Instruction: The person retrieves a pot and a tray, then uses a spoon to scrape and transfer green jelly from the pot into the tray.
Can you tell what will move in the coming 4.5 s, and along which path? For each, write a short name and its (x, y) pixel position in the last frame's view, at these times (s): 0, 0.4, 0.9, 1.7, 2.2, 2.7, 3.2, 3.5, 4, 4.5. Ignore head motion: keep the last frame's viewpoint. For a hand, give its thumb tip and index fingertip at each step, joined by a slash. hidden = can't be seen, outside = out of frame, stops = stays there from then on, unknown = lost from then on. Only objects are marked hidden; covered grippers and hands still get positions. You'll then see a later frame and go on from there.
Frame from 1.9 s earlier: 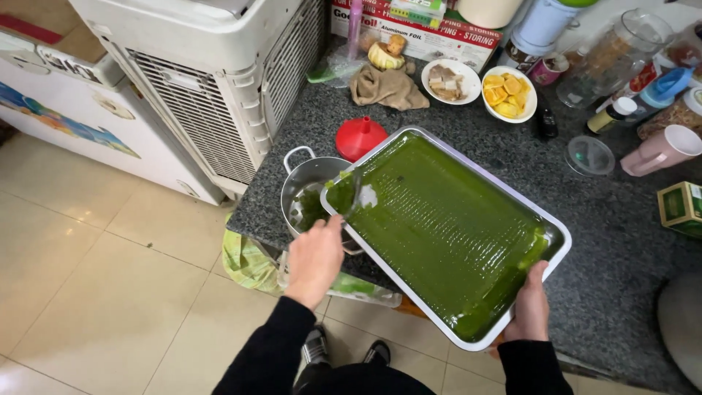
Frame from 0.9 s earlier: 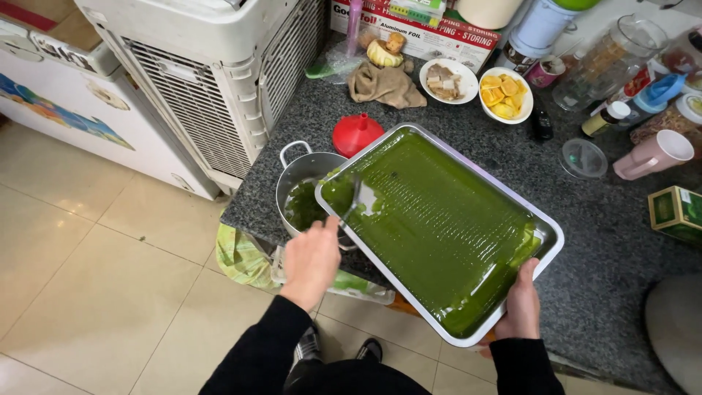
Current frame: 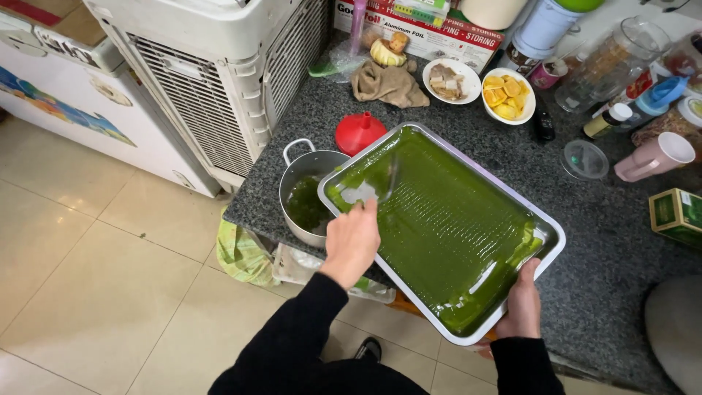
metal spoon: (391, 182) (349, 188) (352, 195) (335, 192) (401, 195) (341, 192) (395, 208) (387, 212) (338, 193) (335, 191)
left hand: (364, 225)/(369, 207) (326, 228)/(333, 212) (332, 230)/(337, 222) (309, 232)/(315, 223) (370, 228)/(374, 223) (314, 226)/(317, 226) (361, 240)/(371, 231) (348, 246)/(359, 235) (312, 227)/(314, 224) (316, 217)/(320, 220)

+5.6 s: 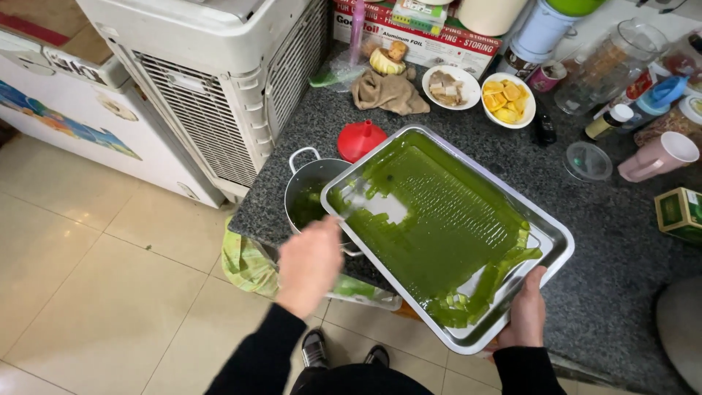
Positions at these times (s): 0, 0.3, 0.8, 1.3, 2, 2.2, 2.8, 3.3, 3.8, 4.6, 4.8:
metal spoon: (354, 203) (396, 221) (339, 199) (376, 175) (365, 183) (355, 190) (331, 194) (364, 203) (334, 198) (396, 215) (375, 206)
left hand: (338, 230)/(340, 227) (361, 256)/(372, 247) (309, 234)/(316, 226) (356, 206)/(359, 203) (354, 209)/(353, 206) (338, 219)/(338, 213) (315, 227)/(315, 217) (327, 249)/(344, 227) (311, 231)/(315, 223) (358, 249)/(367, 234) (345, 239)/(351, 225)

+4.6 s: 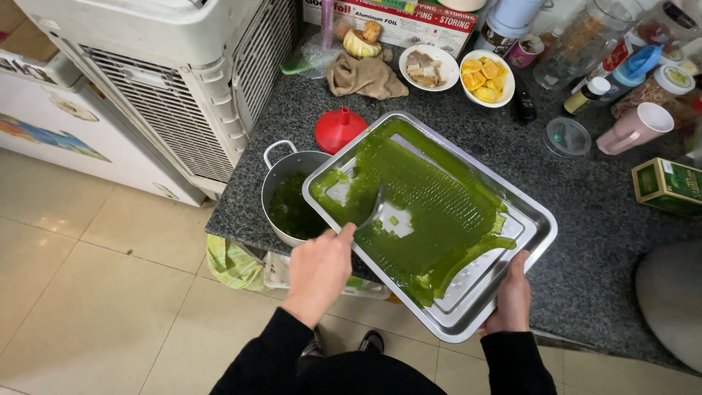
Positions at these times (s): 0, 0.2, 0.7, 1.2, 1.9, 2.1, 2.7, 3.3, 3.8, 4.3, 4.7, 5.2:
metal spoon: (377, 205) (356, 197) (324, 191) (330, 189) (308, 190) (349, 191) (334, 190) (328, 186) (322, 192) (346, 194) (323, 192) (335, 182)
green jelly: (415, 210) (416, 209) (416, 207) (415, 203) (417, 204) (412, 200) (410, 200) (407, 200) (407, 198) (404, 197) stops
left hand: (341, 243)/(350, 226) (327, 233)/(332, 218) (299, 224)/(303, 221) (310, 217)/(313, 209) (291, 222)/(291, 212) (328, 226)/(330, 216) (308, 225)/(314, 210) (311, 222)/(311, 215) (298, 228)/(301, 217) (316, 227)/(323, 215) (297, 232)/(303, 213) (315, 214)/(321, 203)

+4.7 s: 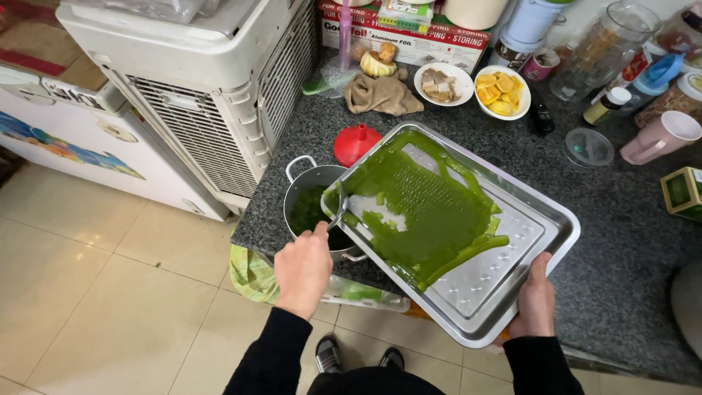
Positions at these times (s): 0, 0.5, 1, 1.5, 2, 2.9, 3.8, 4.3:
metal spoon: (341, 204) (352, 195) (338, 203) (382, 204) (345, 202) (358, 209) (340, 201) (387, 213)
green jelly: (420, 206) (419, 204) (418, 205) (415, 204) (416, 203) (409, 202) stops
left hand: (316, 243)/(322, 225) (334, 225)/(340, 214) (320, 232)/(322, 224) (356, 231)/(363, 223) (328, 234)/(329, 228) (333, 237)/(339, 230) (327, 233)/(332, 225) (357, 243)/(361, 237)
right hand: (545, 251)/(515, 257) (546, 252)/(518, 256) (548, 254)/(520, 259) (547, 253)/(518, 260) (547, 254)/(518, 258) (545, 250)/(518, 256) (544, 237)/(522, 253) (544, 237)/(522, 255)

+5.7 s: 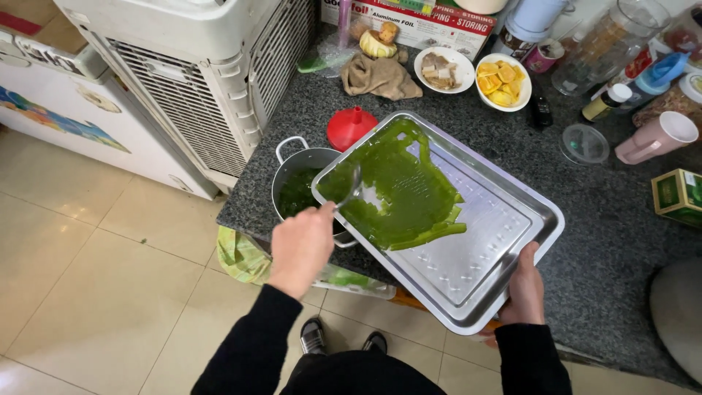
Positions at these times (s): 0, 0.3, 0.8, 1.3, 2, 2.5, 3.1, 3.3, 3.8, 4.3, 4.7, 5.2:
metal spoon: (354, 188) (337, 187) (329, 184) (333, 189) (357, 191) (330, 190) (372, 199) (355, 195) (329, 190) (373, 194) (334, 190) (333, 187)
green jelly: (396, 184) (397, 184) (397, 184) (396, 183) (393, 182) (393, 181) (388, 181) (389, 179) (389, 179) (386, 179) (385, 178) (381, 175)
left hand: (325, 218)/(331, 211) (313, 222)/(317, 211) (314, 217)/(316, 208) (310, 223)/(314, 214) (336, 226)/(340, 216) (309, 222)/(312, 211) (344, 231)/(351, 221) (330, 229)/(336, 216) (309, 222)/(312, 211) (342, 228)/(348, 214) (301, 232)/(313, 212) (311, 222)/(317, 206)

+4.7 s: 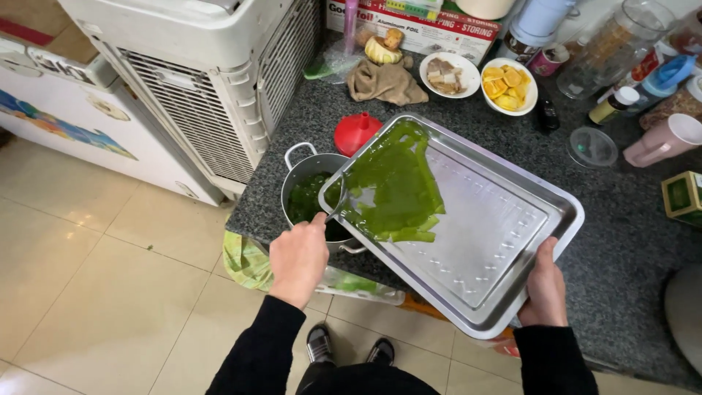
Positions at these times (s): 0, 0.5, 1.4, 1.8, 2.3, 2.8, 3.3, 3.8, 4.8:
green jelly: (392, 183) (388, 181) (382, 183) (383, 186) (383, 181) (382, 176) (378, 172) (378, 171) (377, 166)
left hand: (308, 238)/(320, 218) (319, 228)/(325, 212) (313, 229)/(318, 219) (317, 225)/(322, 217) (327, 236)/(332, 229) (317, 230)/(316, 218) (332, 230)/(336, 216) (320, 226)/(323, 215) (333, 232)/(330, 220)
right hand: (552, 237)/(526, 249) (555, 234)/(528, 245) (555, 234)/(528, 244) (553, 234)/(526, 244) (556, 227)/(528, 236) (562, 228)/(529, 238) (560, 231)/(531, 243) (560, 227)/(534, 239) (559, 221)/(530, 231)

